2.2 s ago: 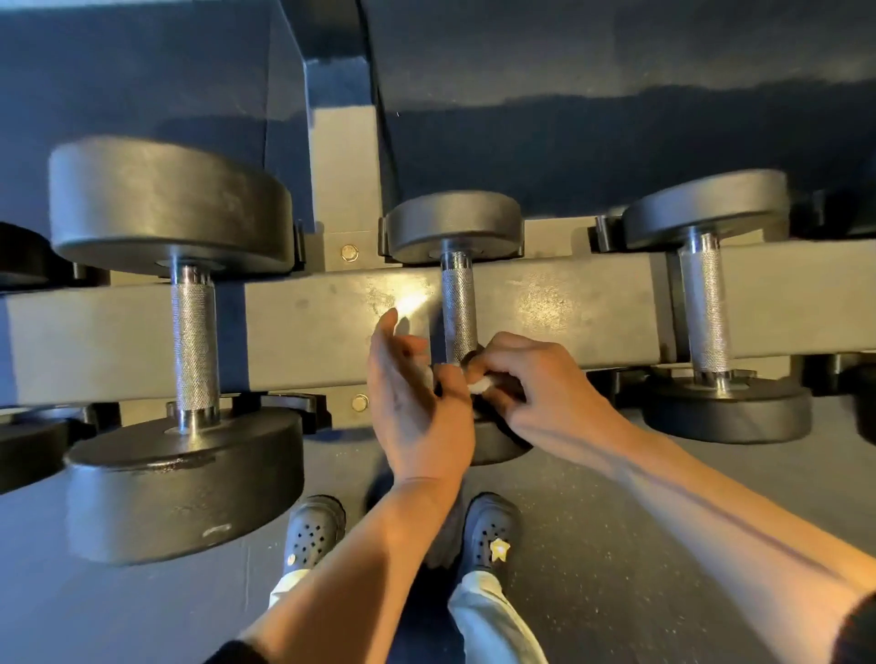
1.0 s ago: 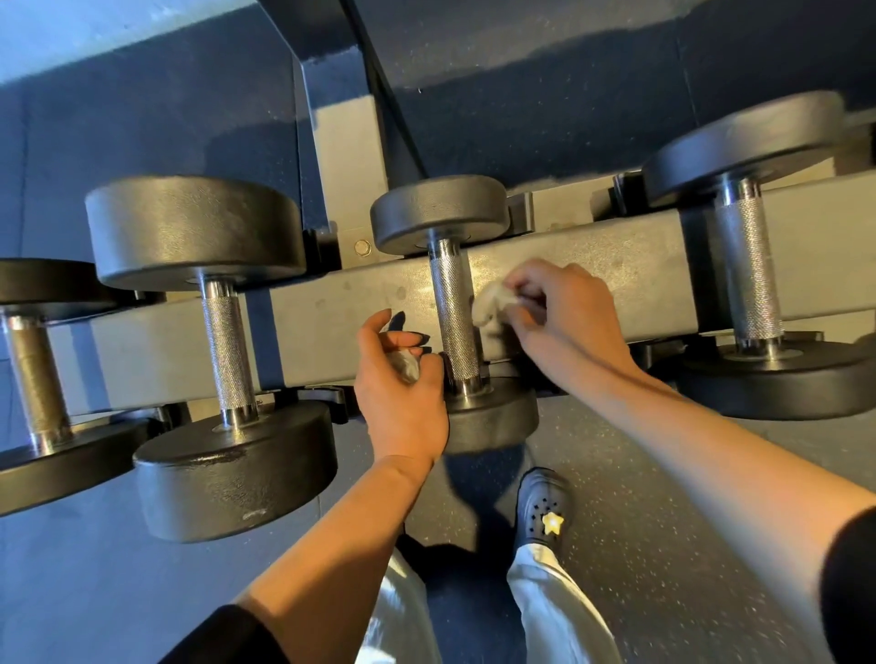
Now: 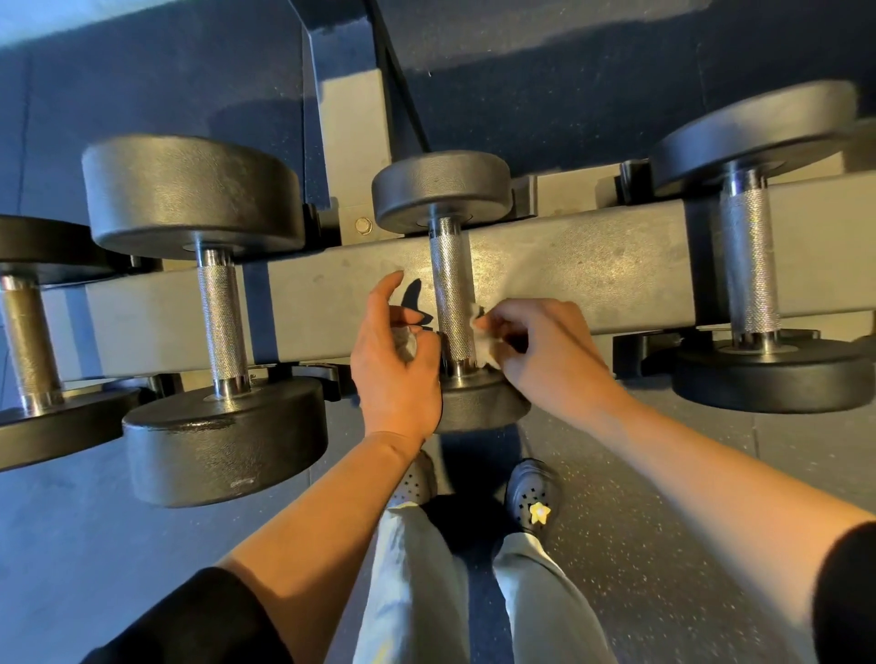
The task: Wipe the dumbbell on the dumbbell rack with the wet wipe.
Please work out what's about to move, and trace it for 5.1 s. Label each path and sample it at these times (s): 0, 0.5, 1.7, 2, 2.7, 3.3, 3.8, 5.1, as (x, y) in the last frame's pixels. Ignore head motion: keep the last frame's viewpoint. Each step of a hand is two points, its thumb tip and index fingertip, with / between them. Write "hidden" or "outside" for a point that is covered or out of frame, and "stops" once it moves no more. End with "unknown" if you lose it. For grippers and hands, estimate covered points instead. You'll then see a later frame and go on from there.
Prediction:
small crumpled white wet wipe: (485, 340) (473, 337) (682, 205) (698, 246) (733, 199) (740, 283) (844, 223) (768, 300)
larger white wet wipe: (404, 344) (410, 344) hidden hidden hidden hidden hidden (697, 309)
left hand: (421, 329)/(405, 272) (431, 332)/(405, 275) (685, 315)/(646, 178) (696, 336)/(666, 187) (691, 344)/(659, 194) (691, 348)/(665, 201) (769, 282)/(741, 220) (724, 296)/(692, 223)
right hand: (487, 345)/(471, 328) (470, 347)/(458, 342) (745, 240)/(696, 212) (742, 269)/(711, 258) (796, 204)/(757, 181) (809, 321)/(749, 297) (849, 252)/(831, 229) (770, 305)/(759, 289)

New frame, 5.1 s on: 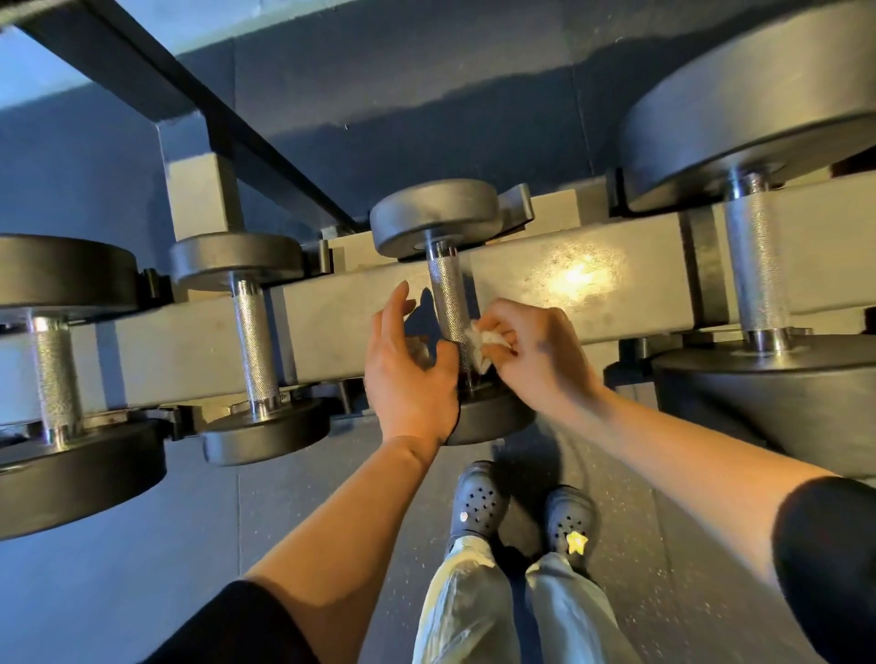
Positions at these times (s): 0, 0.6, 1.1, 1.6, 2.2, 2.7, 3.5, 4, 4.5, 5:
small crumpled white wet wipe: (482, 342) (481, 313) (540, 307) (734, 220) (722, 307) (758, 218) (816, 247) (791, 241) (851, 214) (788, 209)
larger white wet wipe: (419, 353) (432, 333) (498, 328) hidden hidden hidden (631, 357) (680, 376) (740, 399) (794, 279)
left hand: (443, 341)/(407, 283) (451, 338)/(416, 280) (517, 309)/(484, 240) (714, 361)/(627, 243) (714, 384)/(641, 234) (708, 382)/(652, 254) (715, 376)/(668, 262) (770, 285)/(719, 225) (838, 260)/(812, 195) (833, 282)/(781, 209)
right hand: (482, 346)/(474, 333) (485, 316)/(474, 305) (560, 316)/(546, 302) (765, 217)/(752, 195) (757, 292)/(722, 294) (799, 206)/(763, 188) (847, 249)/(839, 230) (795, 272)/(780, 259) (874, 218)/(852, 235) (795, 204)/(778, 185)

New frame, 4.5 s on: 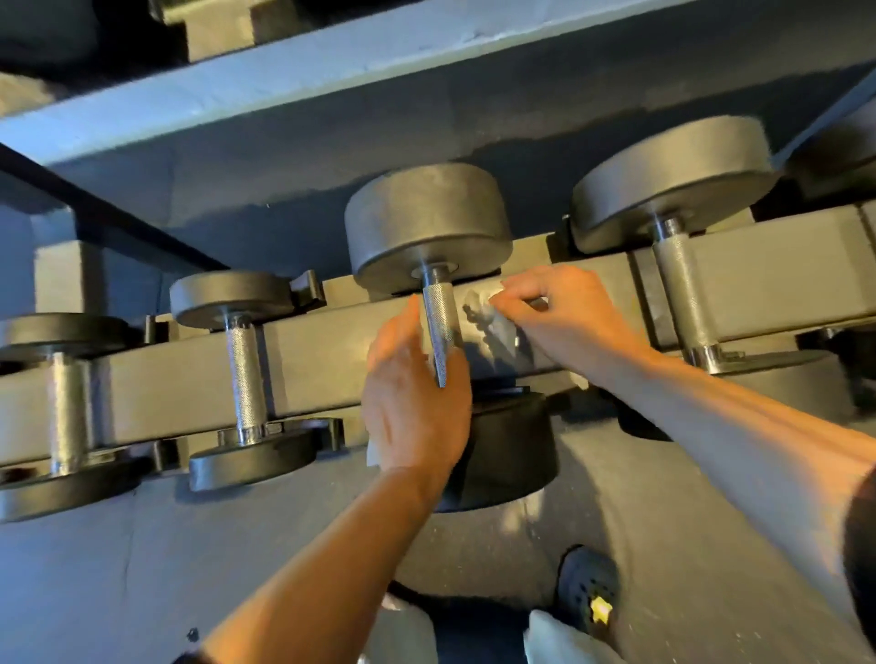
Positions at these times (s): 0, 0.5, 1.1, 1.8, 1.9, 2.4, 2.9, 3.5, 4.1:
small crumpled white wet wipe: (487, 301) (457, 296) (451, 283) (481, 316) (463, 325) (473, 372) (582, 290) (641, 252) (667, 325)
larger white wet wipe: (374, 449) (423, 353) (424, 369) (426, 371) (426, 372) (424, 374) (447, 350) hidden hidden
left hand: (451, 338)/(426, 291) (447, 355)/(419, 300) (450, 357)/(418, 299) (454, 360)/(427, 298) (456, 355)/(429, 298) (445, 359)/(413, 298) (469, 344)/(437, 279) (706, 384)/(616, 283) (712, 394)/(624, 289)
right hand: (499, 305)/(495, 317) (460, 293)/(449, 278) (456, 277)/(442, 262) (480, 315)/(471, 300) (462, 326)/(453, 324) (471, 378)/(470, 368) (580, 304)/(569, 272) (667, 259)/(635, 247) (682, 320)/(655, 310)

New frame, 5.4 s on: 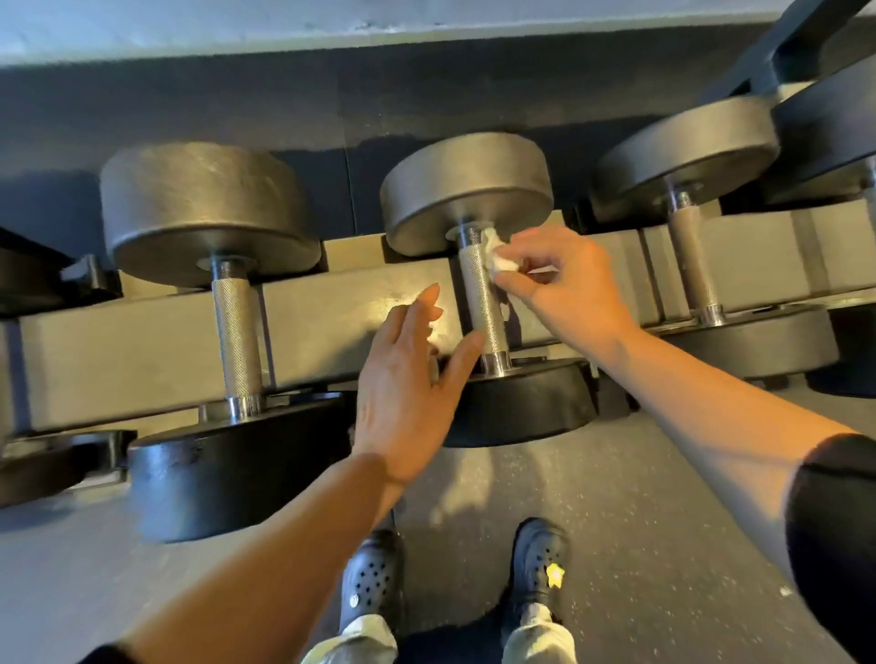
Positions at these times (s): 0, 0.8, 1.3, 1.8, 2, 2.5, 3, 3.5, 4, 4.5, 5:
small crumpled white wet wipe: (497, 255) (509, 273) (505, 313) (504, 264) (500, 294) (499, 246) (508, 332) (474, 288) (622, 264) (667, 214) (677, 287)
larger white wet wipe: (434, 353) (461, 348) (477, 345) (471, 342) (468, 345) (471, 345) (484, 340) (473, 340) (584, 309) (654, 318) hidden
left hand: (485, 334)/(442, 276) (516, 315)/(461, 268) (508, 322)/(464, 267) (501, 326)/(462, 276) (496, 330)/(459, 278) (501, 328)/(465, 282) (525, 319)/(474, 279) (498, 324)/(451, 277) (596, 290)/(567, 236) (735, 328)/(650, 241) (730, 348)/(652, 254)
right hand: (497, 275)/(495, 259) (511, 284)/(504, 249) (507, 328)/(495, 307) (502, 271)/(490, 249) (498, 303)/(487, 279) (504, 252)/(495, 235) (499, 342)/(504, 337) (485, 310)/(469, 289) (628, 284)/(617, 255) (694, 232)/(667, 215) (709, 290)/(676, 286)

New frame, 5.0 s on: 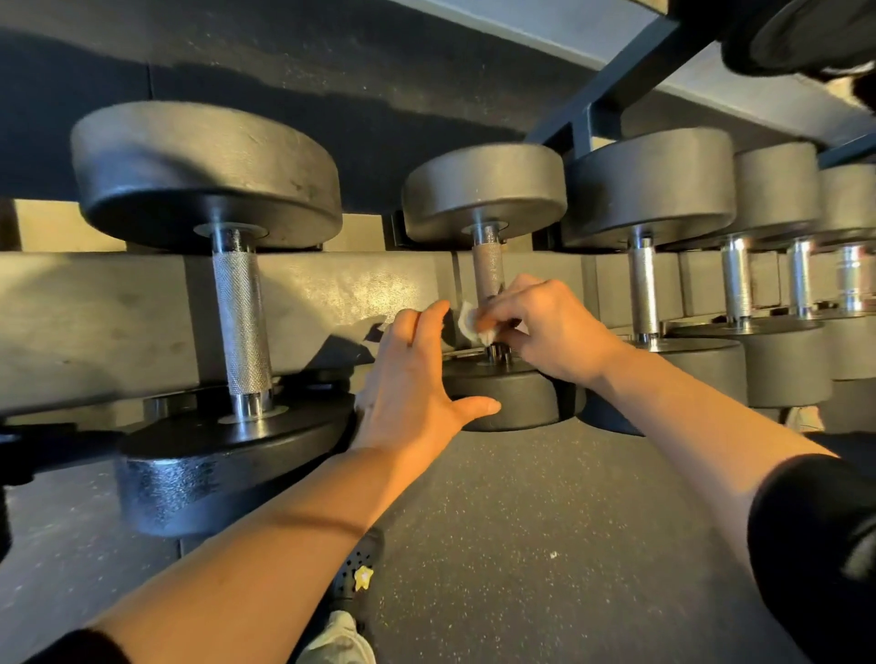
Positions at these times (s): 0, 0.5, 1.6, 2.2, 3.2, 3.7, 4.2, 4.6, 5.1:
small crumpled white wet wipe: (474, 324) (492, 247) (483, 286) (523, 259) (507, 263) (510, 326) (508, 243) (519, 297) (500, 267)
larger white wet wipe: hidden hidden (450, 344) hidden (498, 336) (497, 337) (499, 338) (496, 342) (466, 405)
left hand: (500, 400)/(447, 292) (499, 401)/(447, 297) (499, 352)/(446, 314) (534, 304)/(517, 274) (520, 324)/(494, 272) (522, 328)/(493, 284) (528, 326)/(491, 285) (520, 325)/(495, 289) (530, 326)/(503, 294)
right hand: (499, 332)/(472, 323) (512, 251)/(499, 234) (491, 307)/(476, 304) (525, 274)/(517, 249) (508, 277)/(502, 264) (506, 339)/(506, 323) (521, 251)/(502, 236) (514, 301)/(504, 296) (507, 299)/(493, 271)

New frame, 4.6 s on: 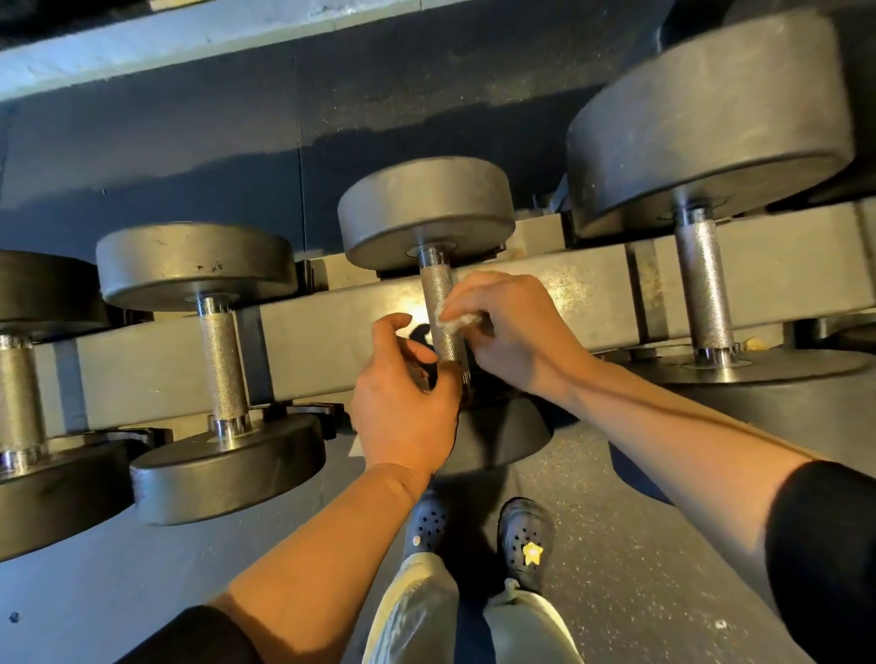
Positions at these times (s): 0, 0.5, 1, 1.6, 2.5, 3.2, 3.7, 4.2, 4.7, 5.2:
small crumpled white wet wipe: (461, 320) (445, 289) (428, 278) (439, 371) (420, 339) (587, 278) (655, 242) (671, 333) (710, 233) (753, 280)
larger white wet wipe: (418, 375) (359, 444) (356, 444) (394, 378) (392, 375) (517, 326) (652, 342) (645, 350) (660, 344) (755, 306)
left hand: (451, 355)/(418, 318) (450, 357)/(420, 323) (435, 360)/(411, 337) (404, 365)/(381, 328) (399, 368)/(374, 326) (528, 325)/(492, 250) (665, 347)/(630, 287) (669, 345)/(616, 290) (673, 338)/(638, 281) (760, 296)/(812, 232)
right hand: (453, 326)/(444, 321) (459, 322)/(436, 294) (455, 319)/(421, 286) (460, 371)/(431, 368) (462, 361)/(420, 349) (614, 313)/(576, 270) (704, 264)/(657, 239) (706, 340)/(656, 317) (719, 254)/(702, 233) (749, 291)/(749, 270)

